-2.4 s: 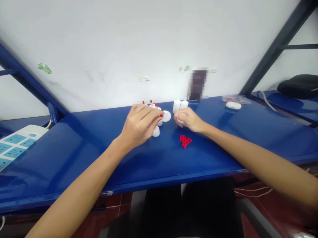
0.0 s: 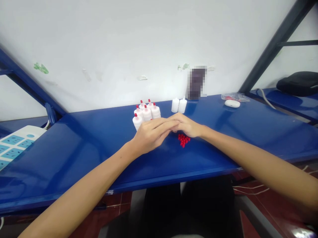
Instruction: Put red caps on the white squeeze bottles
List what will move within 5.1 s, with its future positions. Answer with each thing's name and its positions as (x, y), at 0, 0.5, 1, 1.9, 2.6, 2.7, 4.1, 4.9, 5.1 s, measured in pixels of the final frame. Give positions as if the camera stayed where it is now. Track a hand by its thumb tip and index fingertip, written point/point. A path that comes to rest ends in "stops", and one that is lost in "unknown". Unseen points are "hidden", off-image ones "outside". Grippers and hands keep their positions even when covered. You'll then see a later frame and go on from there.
left hand: (169, 129)/(179, 124) (156, 112)/(158, 107) (152, 117)/(151, 114) (176, 147)/(185, 147) (179, 152)/(181, 153) (179, 153)/(181, 154) (169, 129)/(172, 128) (149, 112)/(152, 110) (147, 113)/(150, 112)
right hand: (167, 127)/(175, 132) (165, 114)/(169, 123) (177, 103)/(173, 115) (167, 108)/(169, 123) (164, 117)/(166, 124) (164, 117)/(166, 124) (166, 126)/(169, 132) (168, 111)/(169, 122) (168, 111)/(169, 122)

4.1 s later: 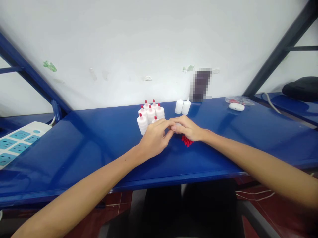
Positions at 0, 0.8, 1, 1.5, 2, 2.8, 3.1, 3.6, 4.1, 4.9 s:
white squeeze bottle: hidden (179, 121) (179, 121) (179, 122) (180, 131) hidden hidden (174, 132) (167, 133) (167, 133)
left hand: (173, 130)/(176, 129) (154, 112)/(157, 111) (152, 113)/(155, 113) (147, 112)/(153, 106) (173, 131)/(175, 133) (175, 133)/(178, 131) (176, 134)/(178, 134) (171, 131)/(171, 131) (176, 148)/(177, 150) (181, 144)/(184, 141)
right hand: (171, 127)/(173, 133) (172, 112)/(173, 123) (172, 112)/(173, 123) (170, 114)/(173, 126) (173, 126)/(176, 136) (173, 132)/(177, 137) (175, 133)/(179, 138) (176, 114)/(174, 122) (172, 115)/(173, 123) (170, 117)/(173, 125)

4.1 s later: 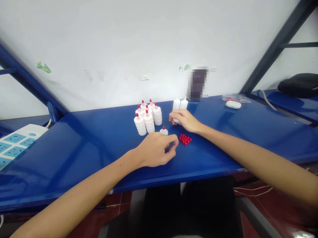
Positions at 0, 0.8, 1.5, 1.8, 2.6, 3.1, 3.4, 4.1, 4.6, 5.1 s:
white squeeze bottle: (176, 120) hidden hidden hidden (175, 123) (177, 123) (179, 122) hidden hidden (165, 120)
small red cap: hidden hidden hidden hidden hidden hidden (174, 126) hidden hidden (163, 119)
left hand: (173, 147)/(174, 149) (179, 143)/(182, 140) (180, 145)/(186, 138) (179, 144)/(187, 136) (178, 142)/(180, 142) (176, 141)/(178, 142) (174, 129)/(175, 128) (171, 128)/(174, 127) (172, 129)/(175, 127) (164, 121)/(166, 119)
right hand: (169, 114)/(171, 122) (168, 117)/(170, 125) (167, 118)/(170, 125) (166, 118)/(170, 125) (168, 117)/(170, 124) (172, 116)/(173, 126) (173, 112)/(175, 127) (169, 126)/(173, 132) (170, 127)/(168, 128) (169, 124)/(167, 117)

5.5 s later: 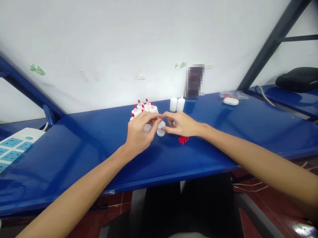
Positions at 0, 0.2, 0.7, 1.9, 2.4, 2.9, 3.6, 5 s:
white squeeze bottle: (180, 105) (180, 105) (180, 105) (184, 104) (184, 108) (171, 118) (171, 121) (174, 115)
left hand: (160, 121)/(162, 119) (164, 128)/(169, 129) (174, 144)/(180, 146) (172, 143)/(177, 146) (168, 134)/(174, 136) (161, 121)/(165, 119) (163, 123)/(169, 119) (155, 121)/(163, 116)
right hand: (162, 129)/(161, 123) (163, 128)/(162, 122) (185, 79)/(185, 77) (183, 91)/(183, 96) (181, 99)/(181, 105) (163, 122)/(169, 126) (161, 123)/(169, 129) (170, 101)/(168, 117)

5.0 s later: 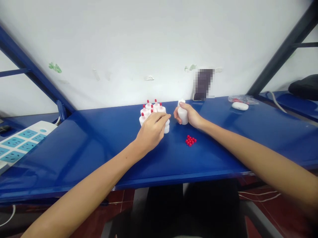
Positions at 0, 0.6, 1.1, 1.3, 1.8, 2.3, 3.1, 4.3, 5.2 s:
white squeeze bottle: (183, 116) (182, 120) (181, 122) (178, 124) (179, 126) (180, 125) (182, 119) (176, 120) (181, 114)
left hand: (164, 121)/(171, 117) (170, 120)/(176, 118) (170, 119)/(175, 117) (171, 119)/(176, 117) (174, 125)/(179, 122) (173, 125)/(178, 120) (166, 111)/(166, 111) (150, 130)/(134, 134) (174, 142)/(176, 149)
right hand: (179, 102)/(176, 117) (175, 108)/(178, 124) (172, 112)/(180, 128) (171, 116)/(180, 131) (171, 123)/(177, 132) (170, 122)/(179, 130) (172, 109)/(178, 118) (168, 125)/(171, 127) (173, 119)/(178, 120)

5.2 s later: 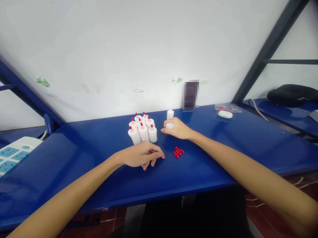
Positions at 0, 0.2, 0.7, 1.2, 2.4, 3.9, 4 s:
white squeeze bottle: (170, 126) (170, 126) (170, 127) (170, 127) (168, 132) (164, 131) (163, 131)
small red cap: hidden hidden hidden hidden (166, 158) (155, 131) (154, 130)
left hand: (162, 157)/(165, 163) (167, 154)/(175, 157) (173, 156)/(178, 154) (176, 157)/(178, 156) (164, 156)/(167, 160) (157, 134)/(157, 132) (156, 133)/(155, 131)
right hand: (162, 131)/(168, 132) (163, 130)/(168, 132) (163, 131)/(167, 132) (162, 131)/(167, 133) (161, 139)/(170, 138) stops

